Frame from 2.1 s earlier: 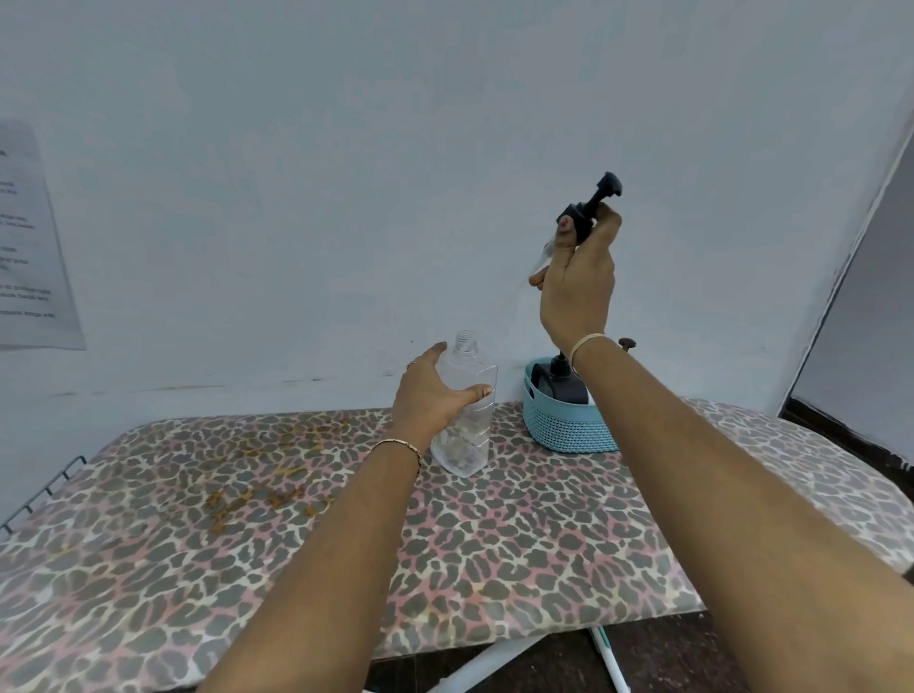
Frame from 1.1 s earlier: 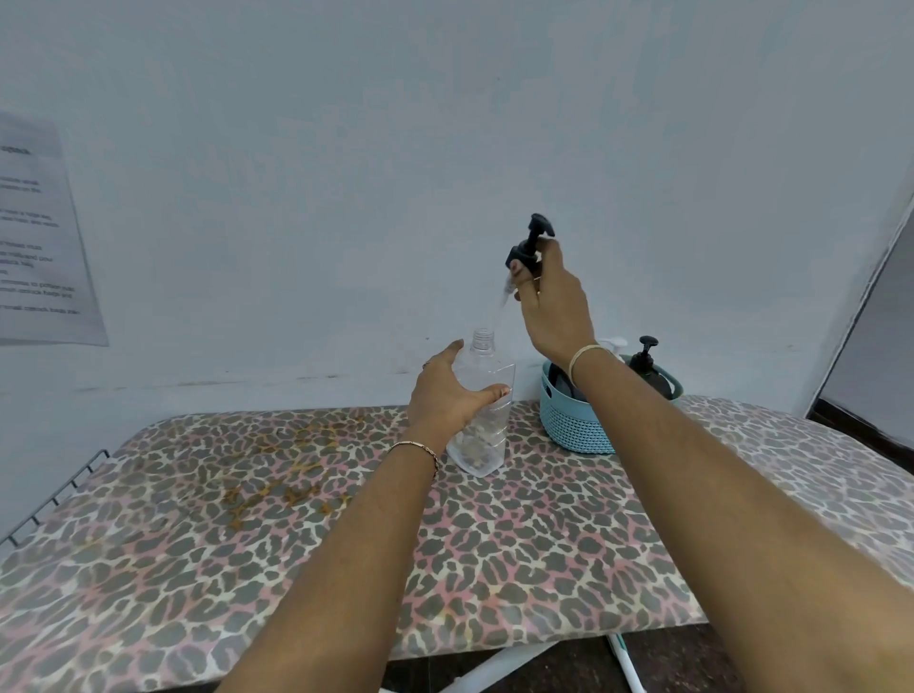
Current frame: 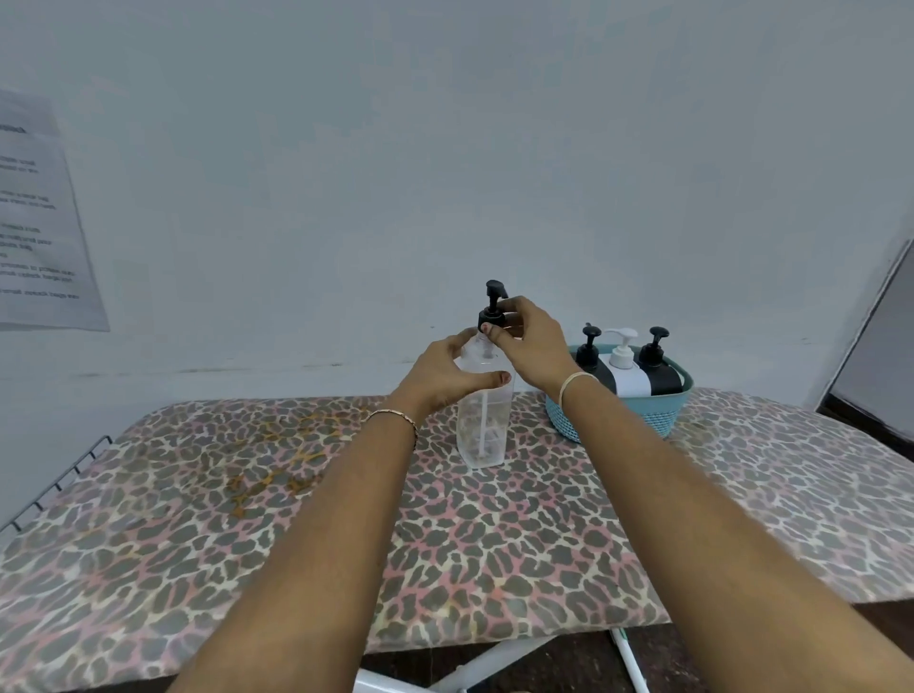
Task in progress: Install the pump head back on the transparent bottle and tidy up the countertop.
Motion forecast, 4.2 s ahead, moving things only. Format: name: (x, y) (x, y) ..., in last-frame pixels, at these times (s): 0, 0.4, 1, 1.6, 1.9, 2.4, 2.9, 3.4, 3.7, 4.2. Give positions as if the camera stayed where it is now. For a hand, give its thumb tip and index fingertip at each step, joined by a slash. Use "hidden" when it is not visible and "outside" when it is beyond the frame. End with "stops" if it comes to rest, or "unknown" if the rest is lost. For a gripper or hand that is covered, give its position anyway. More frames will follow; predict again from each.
transparent plastic bottle: (484, 406) (484, 407) (483, 398) (481, 372) stops
left hand: (507, 375)/(475, 328) (516, 371)/(479, 326) (509, 376)/(486, 326) (515, 342)/(481, 316) (512, 342)/(481, 318) (512, 348)/(478, 321) stops
right hand: (486, 324)/(494, 308) (477, 343)/(494, 309) (479, 343)/(497, 312) (502, 328)/(499, 321) (503, 331)/(499, 308) (484, 328)/(503, 305) (477, 320)/(499, 313) (480, 328)/(494, 312) (489, 331)/(486, 318) (483, 322)/(478, 315)

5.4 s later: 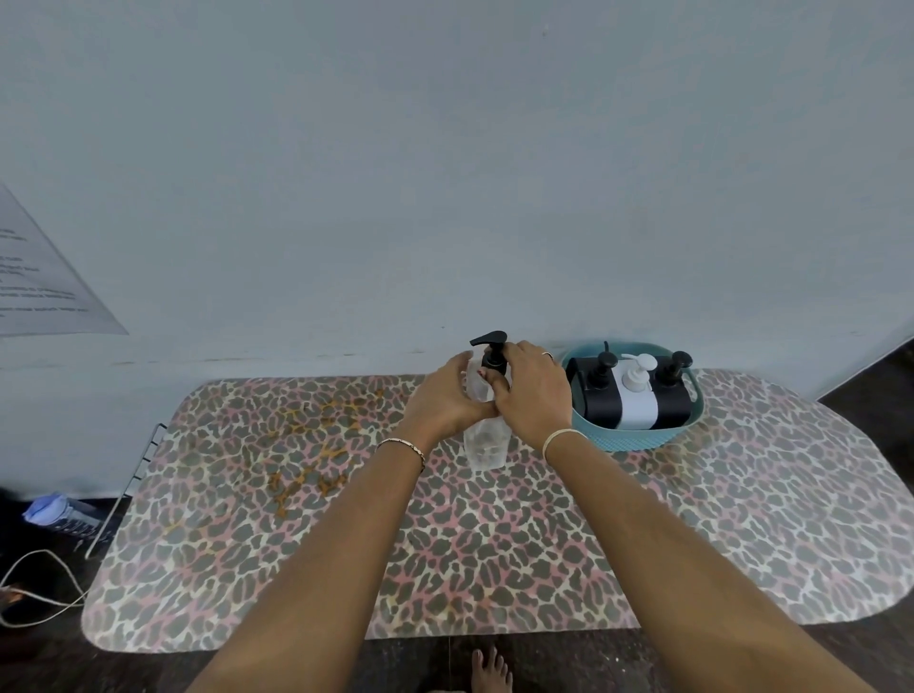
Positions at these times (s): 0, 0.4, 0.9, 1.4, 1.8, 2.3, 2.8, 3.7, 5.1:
black pump head with dip tube: (494, 350) (493, 343) (497, 343) (500, 339) (510, 340) (507, 335) (509, 348) (509, 382) (864, 376)
transparent plastic bottle: (487, 421) (487, 418) (491, 417) (497, 414) (503, 414) (498, 414) (501, 413) (504, 425) (796, 428)
left hand: (504, 403)/(470, 349) (510, 399)/(474, 355) (513, 401)/(487, 367) (509, 373)/(482, 376) (507, 370)/(476, 369) (520, 398)/(482, 367) (522, 405)/(499, 353) (508, 441)/(498, 376) (612, 418)/(571, 380)
right hand: (487, 364)/(496, 357) (486, 361)/(489, 351) (494, 361)/(498, 350) (500, 354)/(502, 348) (508, 352)/(511, 348) (506, 350)/(509, 345) (511, 365)/(511, 360) (500, 454)/(532, 389) (777, 417)/(826, 431)

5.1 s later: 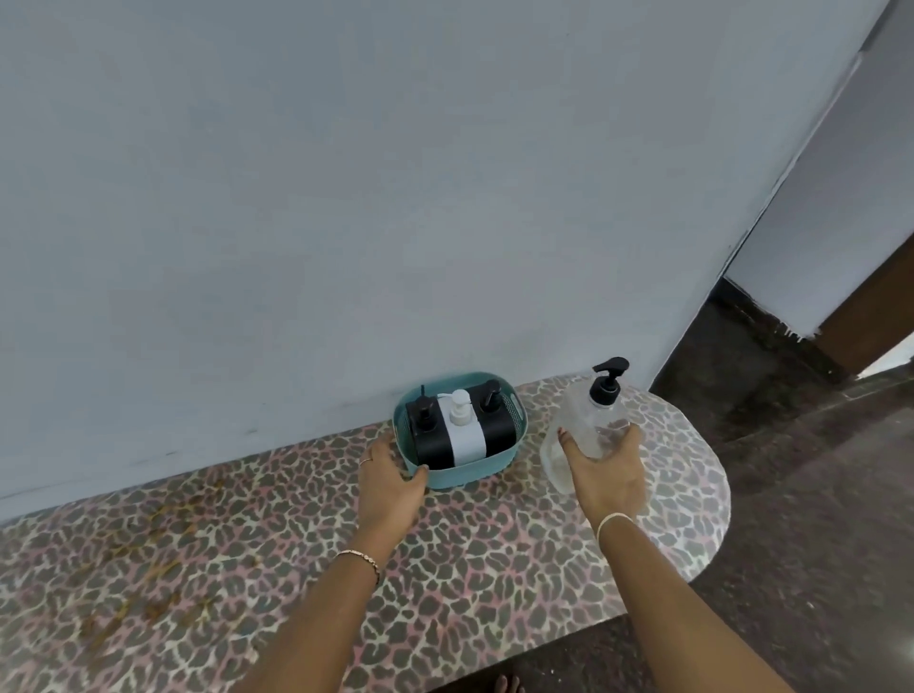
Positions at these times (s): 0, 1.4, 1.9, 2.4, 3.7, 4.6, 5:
black pump head with dip tube: (607, 381) (571, 342) stops
transparent plastic bottle: (584, 433) (561, 391) stops
left hand: (430, 462)/(392, 431) (437, 463)/(405, 436) (432, 450)/(401, 420) (449, 429)/(418, 395) (430, 409)/(422, 387) (467, 403)/(451, 372) (486, 387)/(490, 372)
right hand: (563, 428)/(606, 430) (545, 398)/(580, 383) (526, 433)/(559, 422) (466, 454)/(488, 376) (441, 416)/(441, 387) (492, 409)/(490, 375) (496, 399)/(494, 382)

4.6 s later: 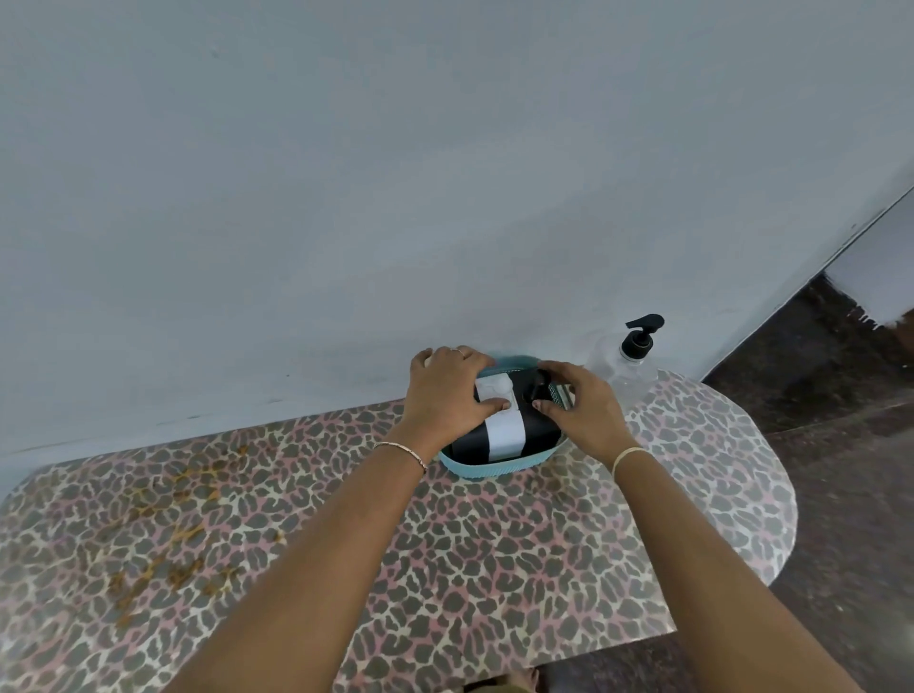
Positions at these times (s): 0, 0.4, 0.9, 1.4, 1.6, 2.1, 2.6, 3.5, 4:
black pump bottle: (467, 440) (467, 440) (467, 440) (465, 418) (466, 418) (464, 419) (467, 410) (462, 422) (462, 422)
left hand: (511, 398)/(494, 360) (534, 381)/(539, 362) (508, 409)/(457, 332) (487, 458)/(448, 373) (486, 462)/(450, 377) (478, 461)/(452, 378) (502, 446)/(459, 385) (472, 454)/(439, 416) (463, 486)/(447, 439)
right hand: (538, 405)/(538, 365) (543, 394)/(542, 373) (525, 418)/(549, 385) (528, 393)/(543, 389) (525, 390)/(540, 385) (526, 396)/(546, 385) (525, 393)/(545, 382) (532, 430)/(569, 400) (536, 467)/(568, 431)

